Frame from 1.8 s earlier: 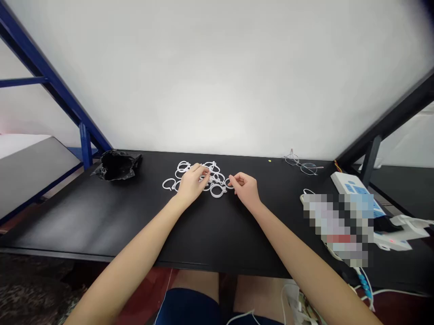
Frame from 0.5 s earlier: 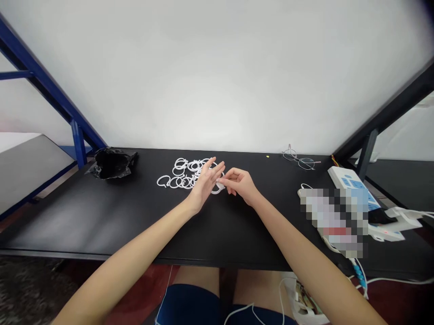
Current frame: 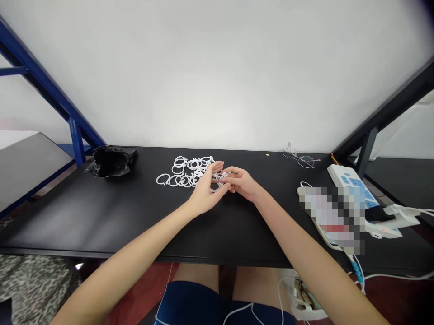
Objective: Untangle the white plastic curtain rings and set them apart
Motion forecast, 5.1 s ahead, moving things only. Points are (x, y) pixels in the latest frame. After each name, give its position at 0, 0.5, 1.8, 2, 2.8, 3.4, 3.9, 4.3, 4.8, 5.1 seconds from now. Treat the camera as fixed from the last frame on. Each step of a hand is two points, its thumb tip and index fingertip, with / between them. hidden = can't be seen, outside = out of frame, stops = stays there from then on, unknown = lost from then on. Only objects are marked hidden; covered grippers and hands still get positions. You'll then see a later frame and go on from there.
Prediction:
white plastic curtain ring: (222, 178) (223, 181) (223, 181) (223, 181) (225, 178) (247, 161) (247, 164) stops
white plastic curtain ring: (215, 186) (215, 183) (217, 182) (217, 182) (219, 180) (229, 178) (230, 179) (232, 187) (227, 175) (225, 177)
left hand: (227, 184)/(224, 163) (231, 189)/(228, 176) (231, 192)/(227, 180) (231, 192)/(227, 181) (229, 186)/(227, 172) (225, 190)/(229, 185) (223, 190)/(233, 193) (227, 192)/(231, 197) (226, 183)/(229, 186) (227, 182)/(227, 182)
right hand: (223, 179)/(222, 173) (225, 177)/(227, 177) (224, 175)/(229, 178) (225, 175)/(229, 179) (227, 169)/(231, 172) (248, 162)/(251, 162) (250, 169)/(243, 167) (247, 169)/(241, 168) (238, 165)/(236, 166) (228, 170)/(238, 181)

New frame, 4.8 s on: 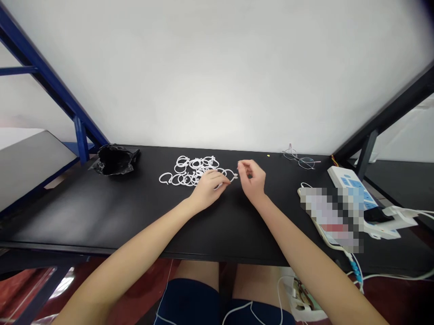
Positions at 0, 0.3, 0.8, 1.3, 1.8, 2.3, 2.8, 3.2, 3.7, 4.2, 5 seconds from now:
white plastic curtain ring: (229, 175) (227, 177) (225, 181) (226, 180) (225, 179) (225, 179) (226, 178) (249, 160) (245, 167) (243, 169) (240, 173)
left hand: (228, 183)/(231, 186) (229, 182)/(229, 182) (231, 182)/(235, 179) (231, 181)/(231, 181) (231, 181)/(234, 177) (231, 181)/(233, 177) (232, 184)/(232, 175) (229, 184)/(228, 173) (221, 184)/(225, 183) stops
right hand: (240, 165)/(238, 166) (230, 170)/(240, 181) (231, 173)/(240, 188) (232, 173)/(232, 188) (232, 172)/(229, 186) (232, 173)/(231, 188) (232, 173)/(232, 188) (260, 155)/(254, 171) (251, 160)/(253, 172) (248, 161)/(252, 172) (243, 169)/(247, 172)

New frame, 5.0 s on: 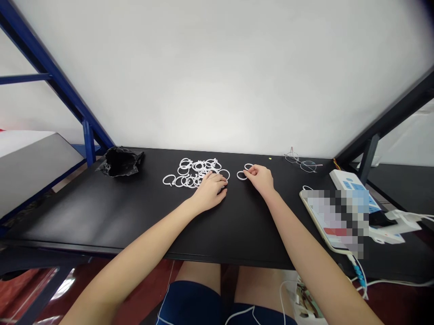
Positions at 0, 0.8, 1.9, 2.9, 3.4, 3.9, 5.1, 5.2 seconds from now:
left hand: (226, 189)/(229, 187) (229, 192)/(233, 187) (223, 180)/(231, 177) (224, 179)/(226, 178) (225, 174)/(224, 178) (224, 171)/(224, 181) (225, 174)/(222, 178) (225, 174)/(222, 178)
right hand: (245, 171)/(249, 175) (231, 181)/(226, 182) (231, 177)/(228, 176) (228, 175)/(225, 175) (228, 172)/(229, 173) (227, 173)/(228, 174) (227, 174)/(231, 187) (227, 174)/(231, 188)

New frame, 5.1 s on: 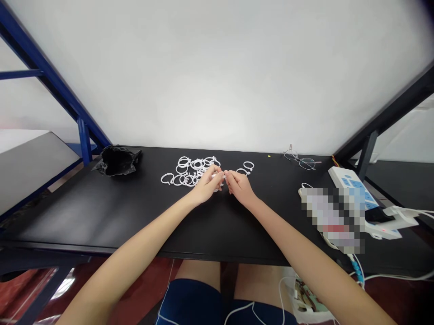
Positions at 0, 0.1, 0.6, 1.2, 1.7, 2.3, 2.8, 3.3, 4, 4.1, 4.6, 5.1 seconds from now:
white plastic curtain ring: (219, 176) (219, 176) (219, 176) (235, 164) (240, 168) (238, 172) stops
left hand: (224, 172)/(221, 176) (224, 172)/(221, 176) (224, 172)/(221, 176) (215, 167)/(215, 164) (214, 175)/(214, 164) (213, 176)/(215, 172) (209, 174)/(216, 173) (209, 174)/(216, 173) (215, 184)/(223, 183) (216, 185)/(224, 183) (216, 183)/(221, 183) (216, 178)/(223, 178)
right hand: (226, 172)/(230, 185) (225, 172)/(230, 186) (226, 173)/(228, 186) (240, 163)/(239, 172) (244, 166)/(243, 168) (245, 169)/(244, 166) stops

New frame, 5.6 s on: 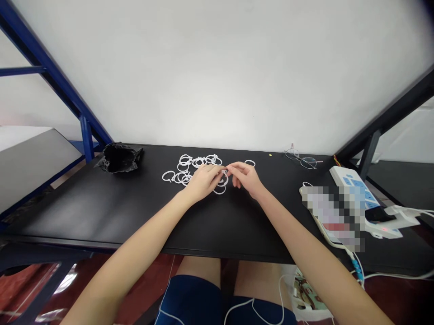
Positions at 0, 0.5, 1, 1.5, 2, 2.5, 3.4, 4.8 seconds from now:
white plastic curtain ring: (222, 179) (223, 180) (221, 178) (223, 174) (223, 173) (223, 173) (237, 167) hidden
left hand: (222, 175)/(226, 171) (223, 176)/(227, 171) (223, 175)/(224, 168) (228, 176)/(228, 171) (228, 176)/(229, 173) (228, 175)/(230, 174) (214, 177)/(223, 174) (220, 177)/(224, 181)
right hand: (229, 168)/(227, 169) (225, 173)/(225, 173) (224, 173)/(227, 173) (227, 169)/(230, 170) (229, 171)/(231, 172) (229, 170)/(232, 172) (241, 161)/(243, 163) (230, 167)/(233, 168)

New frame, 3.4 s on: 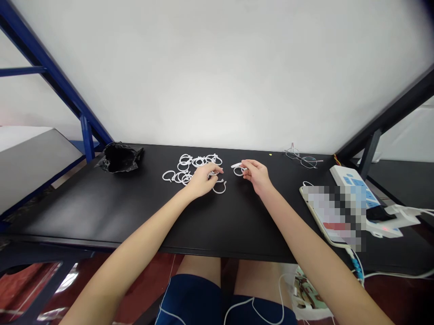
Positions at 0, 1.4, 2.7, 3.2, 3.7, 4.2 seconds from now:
white plastic curtain ring: (219, 187) (222, 180) (222, 176) (223, 175) (223, 171) (224, 170)
left hand: (213, 176)/(223, 174) (220, 176)/(223, 180) (226, 183)/(228, 171) (229, 179)/(231, 177) (224, 172)/(227, 179) (225, 172)/(228, 175)
right hand: (241, 161)/(243, 162) (230, 166)/(233, 168) (226, 177)/(227, 171) (228, 171)/(228, 171) stops

